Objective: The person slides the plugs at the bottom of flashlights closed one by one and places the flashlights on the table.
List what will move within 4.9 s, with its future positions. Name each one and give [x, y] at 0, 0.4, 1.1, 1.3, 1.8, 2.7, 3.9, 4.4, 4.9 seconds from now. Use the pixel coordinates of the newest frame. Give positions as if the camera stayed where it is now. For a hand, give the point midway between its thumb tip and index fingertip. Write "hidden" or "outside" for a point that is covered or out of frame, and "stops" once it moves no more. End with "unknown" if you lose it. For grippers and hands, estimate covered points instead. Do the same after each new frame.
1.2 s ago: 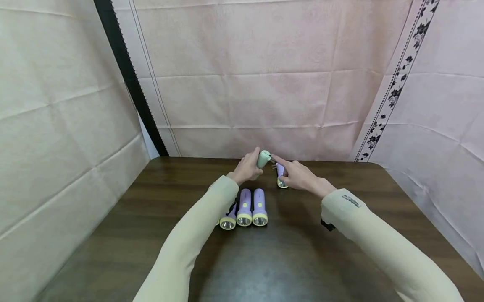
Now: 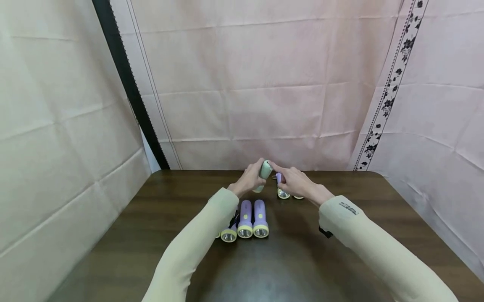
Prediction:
mint green flashlight: [262, 175] [264, 182] [279, 213] stops
purple flashlight with yellow rim: [282, 187] [282, 187] [282, 187] [282, 187] [282, 187] [284, 184] [268, 169] [269, 172] [270, 175]
left hand: [264, 174] [270, 172] [283, 203] [282, 205] [281, 210] [287, 186] [270, 169] [271, 173] [274, 175]
right hand: [272, 173] [278, 168] [285, 174] [285, 172] [286, 170] [310, 174] [296, 166] [285, 170] [285, 173]

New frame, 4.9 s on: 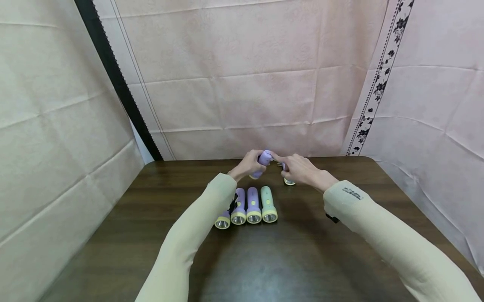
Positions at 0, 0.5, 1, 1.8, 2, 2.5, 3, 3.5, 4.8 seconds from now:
purple flashlight with yellow rim: [261, 164] [262, 166] [225, 172] [194, 205] stops
purple flashlight with yellow rim: [287, 174] [287, 174] [287, 174] [287, 174] [287, 174] [287, 174] [294, 175] [286, 173] [283, 158]
left hand: [265, 164] [265, 166] [233, 162] [202, 191] [202, 191] [220, 168] [295, 169] [280, 177] [278, 160]
right hand: [275, 161] [272, 162] [275, 157] [278, 160] [279, 161] [291, 157] [307, 159] [311, 163] [304, 153]

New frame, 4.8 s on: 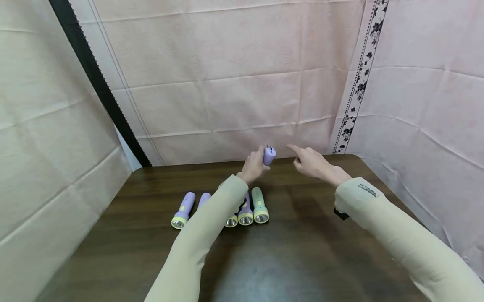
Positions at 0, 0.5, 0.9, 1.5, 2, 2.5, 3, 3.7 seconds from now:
purple flashlight with yellow rim: [268, 159] [265, 164] [262, 159] [262, 160] [260, 163] [262, 165] [270, 183] [278, 202]
left hand: [266, 160] [266, 158] [265, 154] [265, 154] [264, 157] [266, 157] [278, 171] [279, 187]
right hand: [289, 153] [283, 156] [283, 154] [276, 156] [272, 159] [271, 158] [277, 146] [280, 150]

